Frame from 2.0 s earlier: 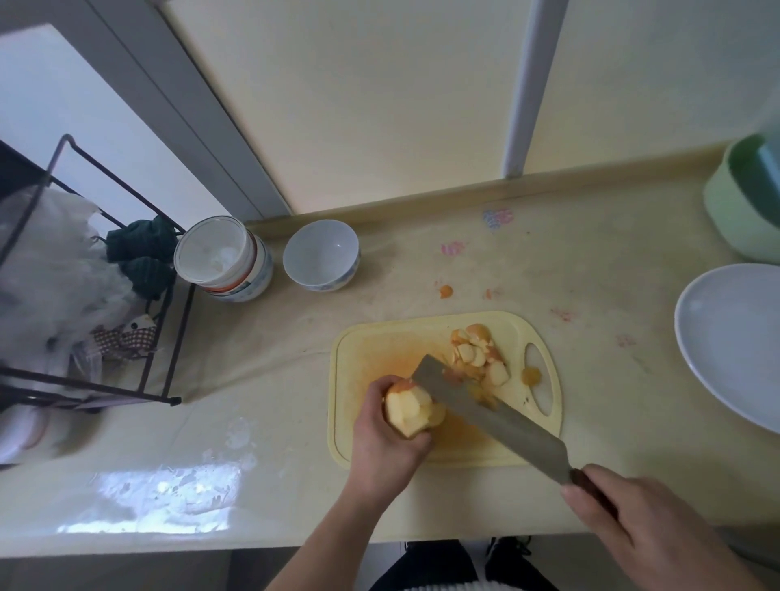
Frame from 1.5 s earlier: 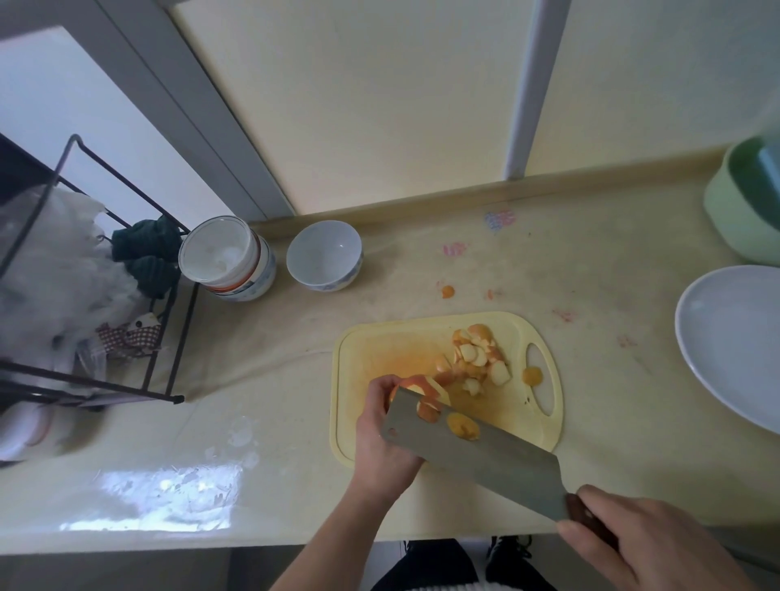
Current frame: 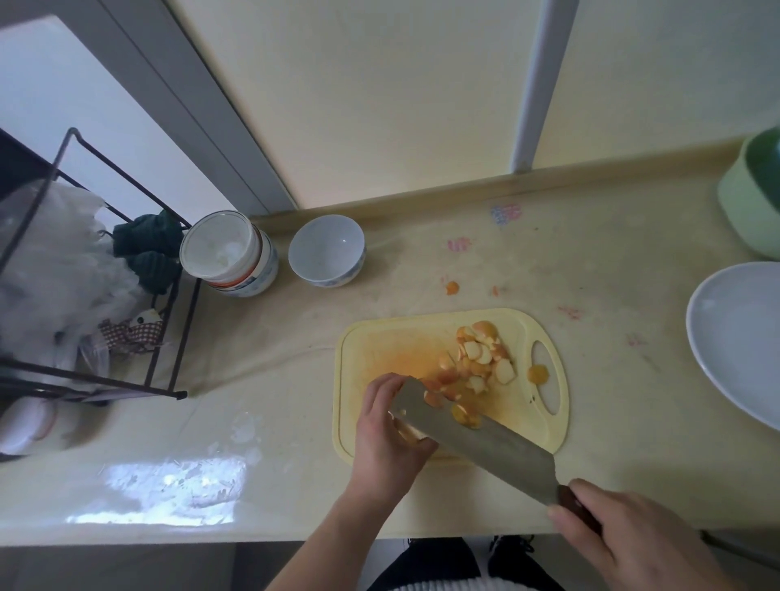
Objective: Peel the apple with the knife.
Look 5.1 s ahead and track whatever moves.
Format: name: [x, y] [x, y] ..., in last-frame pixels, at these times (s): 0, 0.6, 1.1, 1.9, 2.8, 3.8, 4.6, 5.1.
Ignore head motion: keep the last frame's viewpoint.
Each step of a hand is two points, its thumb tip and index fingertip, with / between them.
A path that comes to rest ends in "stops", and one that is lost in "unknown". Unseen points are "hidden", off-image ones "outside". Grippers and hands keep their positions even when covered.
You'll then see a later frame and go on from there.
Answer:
cleaver with brown handle: [492, 448] [504, 449] [505, 448] [497, 450] [518, 415] [501, 455] [506, 459] [496, 454]
apple: [412, 419] [414, 408] [414, 415] [417, 397] [420, 407] [419, 400] [415, 399] [425, 401]
right hand: [575, 533]/[594, 523] [585, 525]/[611, 522] [588, 521]/[616, 513] [576, 517]/[617, 520] [580, 482]/[602, 504] [569, 503]/[628, 522] [581, 525]/[616, 525] [560, 499]/[614, 513]

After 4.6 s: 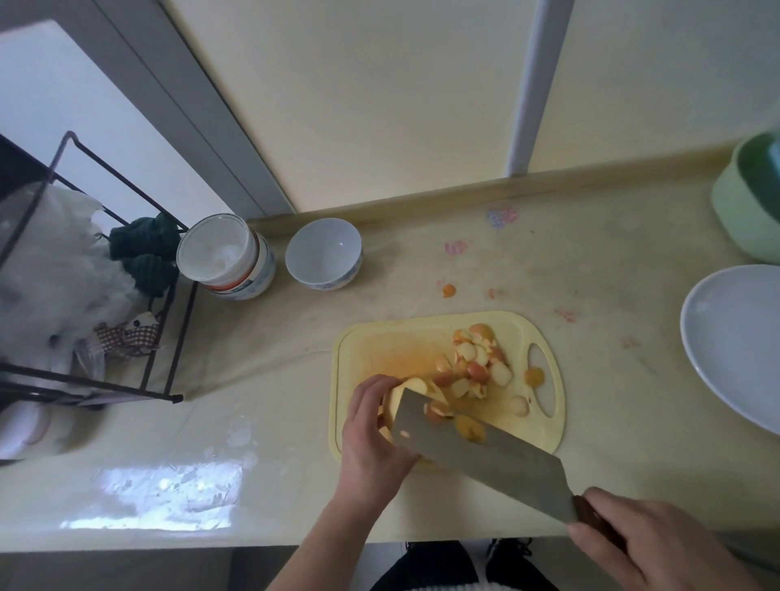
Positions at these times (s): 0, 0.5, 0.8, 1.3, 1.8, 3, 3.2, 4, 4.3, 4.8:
cleaver with brown handle: [502, 462] [492, 457] [506, 419] [493, 459] [488, 448] [500, 463] [501, 464] [500, 464] [499, 458] [480, 439]
apple: [412, 402] [421, 404] [438, 427] [420, 409] [422, 431] [421, 395] [421, 396] [424, 394] [425, 392] [418, 425]
left hand: [433, 436]/[408, 384] [444, 437]/[412, 394] [437, 463]/[430, 401] [440, 441]/[416, 382] [425, 457]/[421, 396] [434, 429]/[407, 379] [434, 433]/[410, 382] [440, 426]/[418, 379] [443, 425]/[422, 376] [440, 432]/[426, 395]
right hand: [576, 527]/[612, 527] [555, 502]/[610, 515] [559, 473]/[591, 501] [578, 540]/[610, 529] [558, 516]/[582, 522] [571, 516]/[626, 529] [572, 514]/[627, 530] [570, 508]/[623, 522] [566, 502]/[624, 517] [557, 517]/[580, 514]

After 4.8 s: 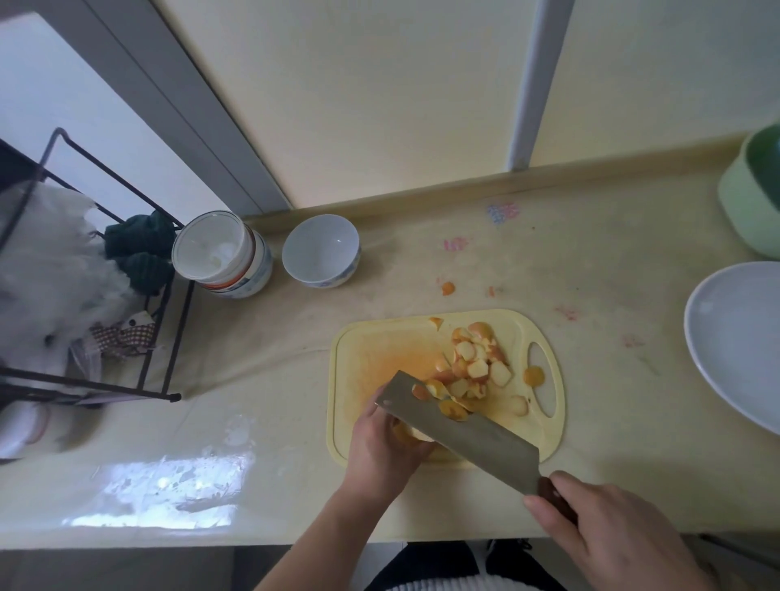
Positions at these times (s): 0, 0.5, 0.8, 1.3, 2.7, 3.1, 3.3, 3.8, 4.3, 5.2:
cleaver with brown handle: [478, 441] [503, 418] [488, 450] [499, 417] [496, 469] [513, 423] [510, 443] [527, 466] [507, 471] [506, 464]
apple: [416, 425] [429, 416] [418, 415] [449, 446] [413, 411] [426, 425] [411, 419] stops
left hand: [438, 432]/[424, 395] [426, 447]/[420, 385] [440, 433]/[413, 378] [454, 466]/[439, 409] [440, 444]/[415, 389] [430, 459]/[419, 403] [430, 460]/[414, 396] [416, 442]/[401, 386] [445, 448]/[415, 390] [440, 440]/[409, 388]
right hand: [556, 524]/[579, 518] [569, 483]/[604, 507] [557, 507]/[609, 517] [564, 484]/[595, 506] [568, 515]/[626, 536] [574, 487]/[603, 517] [585, 520]/[604, 526] [598, 527]/[639, 533] [577, 519]/[625, 529] [576, 520]/[632, 529]

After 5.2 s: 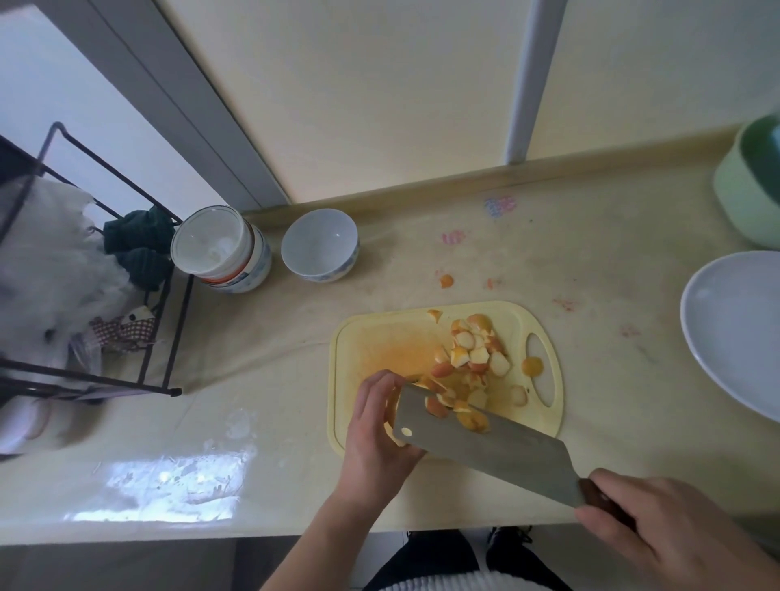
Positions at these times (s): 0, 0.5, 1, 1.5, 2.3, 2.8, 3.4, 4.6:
cleaver with brown handle: [506, 451] [511, 453] [509, 414] [501, 448] [498, 444] [509, 433] [496, 446] [505, 406]
apple: [407, 408] [411, 405] [433, 421] [411, 405] [410, 402] [412, 411] stops
left hand: [440, 429]/[409, 378] [445, 428]/[414, 378] [444, 443]/[417, 390] [436, 433]/[402, 378] [433, 423]/[399, 377] [427, 430]/[396, 378] [435, 432]/[400, 381] [425, 437]/[394, 388]
right hand: [575, 504]/[630, 512] [585, 504]/[639, 515] [573, 477]/[608, 501] [586, 519]/[616, 510] [578, 511]/[617, 510] [574, 488]/[610, 503] [565, 506]/[610, 515] [566, 456]/[594, 483]

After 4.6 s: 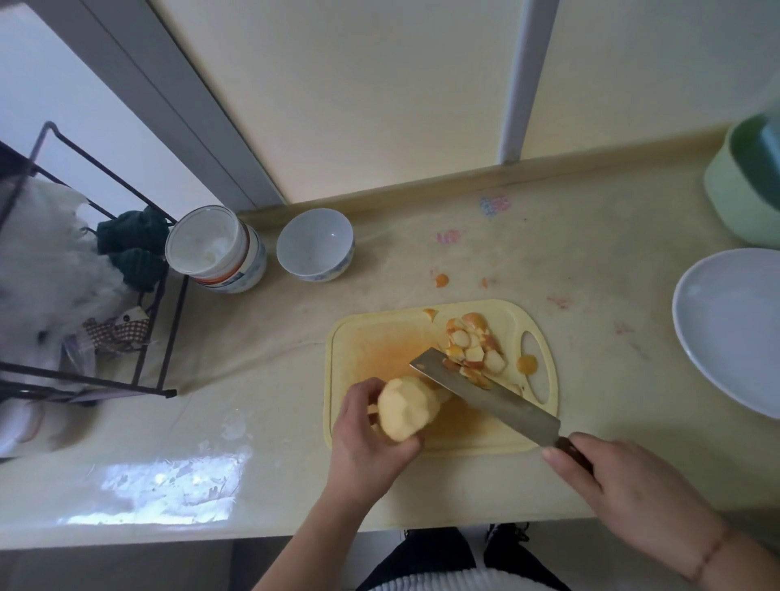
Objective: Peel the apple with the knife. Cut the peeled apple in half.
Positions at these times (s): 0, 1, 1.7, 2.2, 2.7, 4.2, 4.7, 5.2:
cleaver with brown handle: [500, 403] [489, 405] [545, 409] [549, 443] [510, 389] [506, 343] [528, 364] [526, 336]
apple: [407, 407] [400, 402] [369, 383] [382, 382] [381, 379] [383, 380] [383, 380] [372, 379]
pile of apple peels: [472, 344] [472, 344] [472, 344] [472, 344] [473, 342] [474, 313] [473, 322] [482, 309]
left hand: [421, 434]/[390, 387] [412, 387]/[398, 384] [485, 355]/[461, 359] [414, 386]/[390, 343] [400, 391]/[390, 357] [397, 402]/[391, 361] [396, 400]/[390, 361] [402, 403]/[390, 375]
right hand: [560, 451]/[588, 479] [531, 475]/[563, 468] [594, 425]/[630, 437] [639, 461]/[629, 487] [553, 382]/[591, 417] [557, 355]/[598, 373] [590, 370]/[636, 368] [578, 350]/[625, 364]

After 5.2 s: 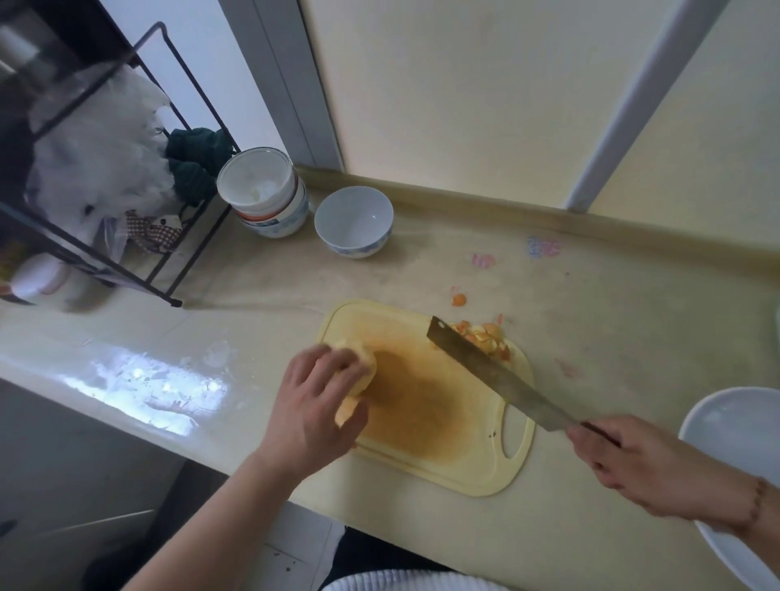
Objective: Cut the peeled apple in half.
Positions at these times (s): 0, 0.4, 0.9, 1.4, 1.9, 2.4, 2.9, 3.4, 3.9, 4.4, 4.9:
cleaver with brown handle: [512, 386] [535, 400] [590, 380] [620, 386] [610, 383] [608, 384] [442, 403] [408, 375] [364, 407] [373, 405] [364, 393]
apple: [353, 367] [353, 367] [353, 367] [353, 367] [353, 367] [353, 367] [352, 368] [379, 386] stops
left hand: [369, 400]/[367, 368] [350, 449]/[360, 441] [487, 363]/[499, 353] [520, 398]/[523, 383] [514, 374]/[522, 354] [463, 291]/[465, 279] [369, 404]/[353, 340] [380, 418]/[383, 375] [379, 411]/[377, 389] [375, 410]/[375, 392] [375, 409]/[372, 384]
right hand: [557, 422]/[601, 458] [591, 453]/[628, 490] [637, 443]/[671, 495] [676, 465]/[693, 509] [658, 455]/[682, 504] [654, 453]/[677, 504] [471, 454]/[488, 502] [419, 425]/[423, 473] [356, 460]/[364, 475] [362, 470]/[343, 465] [358, 461]/[381, 508]

